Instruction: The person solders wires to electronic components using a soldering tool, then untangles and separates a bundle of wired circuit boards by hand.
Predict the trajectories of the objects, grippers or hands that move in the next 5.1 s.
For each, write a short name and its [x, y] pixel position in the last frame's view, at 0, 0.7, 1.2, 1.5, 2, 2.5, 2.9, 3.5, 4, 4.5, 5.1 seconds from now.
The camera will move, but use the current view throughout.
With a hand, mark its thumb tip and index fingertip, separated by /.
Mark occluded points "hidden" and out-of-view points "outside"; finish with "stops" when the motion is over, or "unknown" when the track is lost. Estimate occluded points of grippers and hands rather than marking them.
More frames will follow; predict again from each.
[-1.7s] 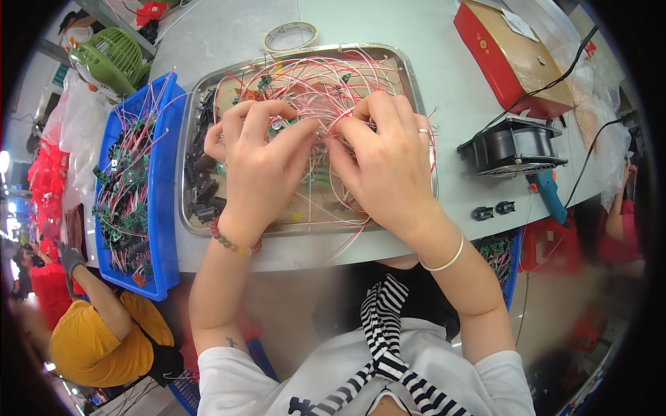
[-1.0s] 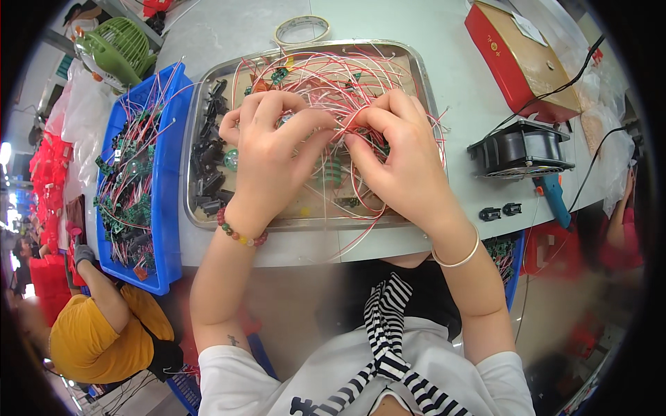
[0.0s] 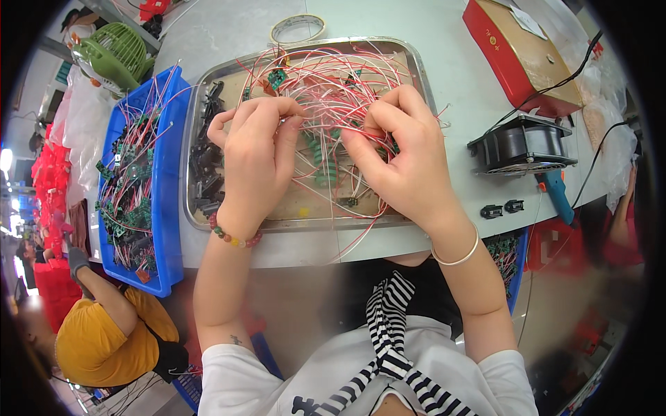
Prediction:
left hand: [295, 120]/[298, 115] [287, 116]/[292, 113] [311, 128]/[305, 120] [308, 127]/[309, 123] [308, 128]/[311, 118] [319, 139]/[315, 127] [318, 141]/[316, 127] [310, 133]/[308, 126] [295, 140]/[307, 121] [296, 137]/[304, 121] [303, 139]/[305, 127]
right hand: [358, 141]/[371, 136] [356, 141]/[356, 134] [356, 151]/[356, 146] [360, 156]/[355, 148] [355, 150]/[349, 143] [355, 151]/[355, 149] [351, 147]/[356, 148] [355, 156]/[359, 156] [363, 178]/[370, 171] [354, 139]/[324, 118] [352, 130]/[331, 114]

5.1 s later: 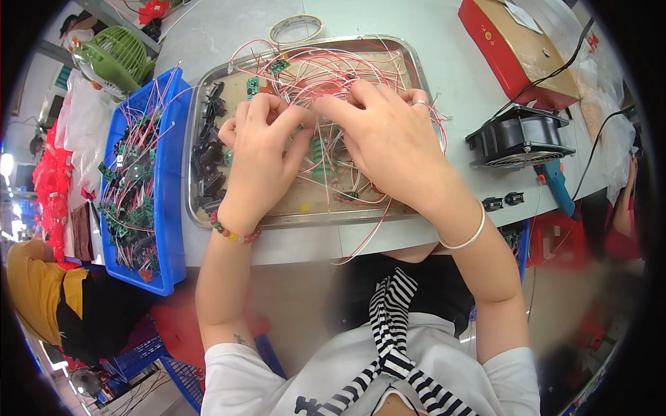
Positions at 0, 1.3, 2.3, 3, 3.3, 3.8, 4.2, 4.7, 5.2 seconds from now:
tangled bundle of red and white wires with green circuit boards: [324, 96] [338, 109] [348, 109] [366, 105] [355, 104] [348, 109] stops
left hand: [303, 136]/[305, 124] [287, 193]/[294, 160] [307, 79]/[302, 78] [286, 117]/[304, 129] [285, 152]/[287, 140] [276, 157]/[276, 136] [288, 163]/[292, 159] [299, 179]/[300, 178] [306, 190]/[311, 189]
right hand: [351, 126]/[330, 110] [400, 187]/[372, 159] [412, 135]/[410, 118] [365, 153]/[352, 129] [346, 159]/[342, 153] [349, 175]/[349, 167] [355, 173]/[357, 174] [350, 169]/[342, 160] [342, 170]/[337, 164]

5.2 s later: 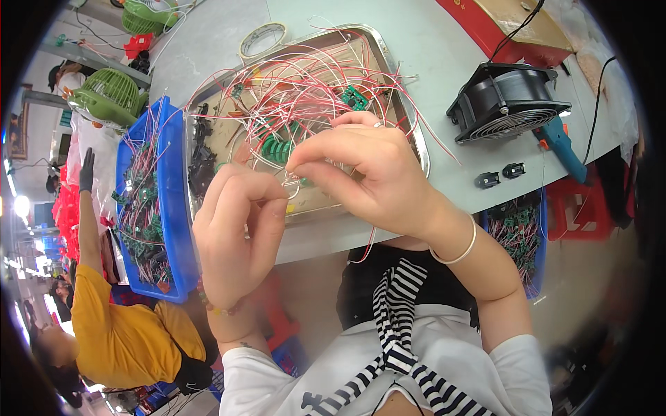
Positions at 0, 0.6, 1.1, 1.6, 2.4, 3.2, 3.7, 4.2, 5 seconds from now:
tangled bundle of red and white wires with green circuit boards: [302, 109] [305, 108] [304, 107] [304, 110] [299, 112] [288, 107] [293, 92] [302, 92] [317, 82]
left hand: [275, 194]/[275, 193] [288, 194]/[286, 189] [288, 199]/[291, 194] [258, 287]/[265, 282] [273, 108]/[273, 105] [130, 144]/[129, 139] [225, 123]/[219, 120] [255, 132]/[255, 122] [299, 135]/[280, 90]
right hand: [303, 170]/[297, 165] [313, 169]/[301, 168] [313, 168]/[304, 166] [352, 151]/[344, 137] [319, 106]/[318, 106] [333, 108]/[331, 93] [337, 108]/[341, 65] [293, 206]/[272, 149] [297, 22]/[301, 12]

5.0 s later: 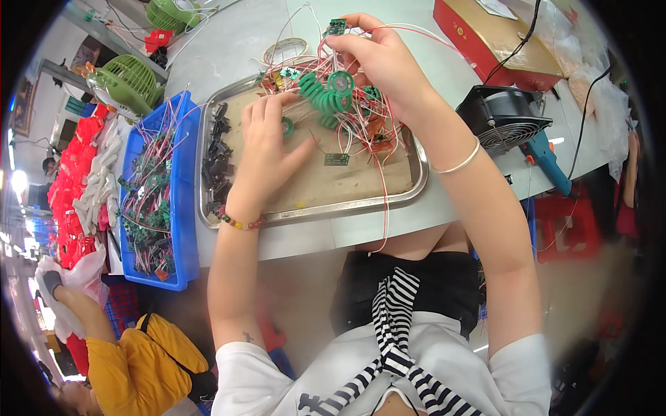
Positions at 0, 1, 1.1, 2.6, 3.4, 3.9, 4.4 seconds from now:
tangled bundle of red and white wires with green circuit boards: [335, 94] [258, 50] [257, 47] [319, 49] [325, 62] [345, 43] [366, 63]
left hand: [313, 140]/[301, 97] [171, 56]/[188, 83] [166, 58]/[185, 86] [297, 119]/[282, 124] [307, 123]/[290, 129] [313, 143]/[296, 142] [335, 144]/[316, 147]
right hand: [326, 39]/[329, 31] [313, 22]/[296, 5] [313, 11]/outside outside [361, 44]/[351, 37] outside [420, 25]/[387, 5]

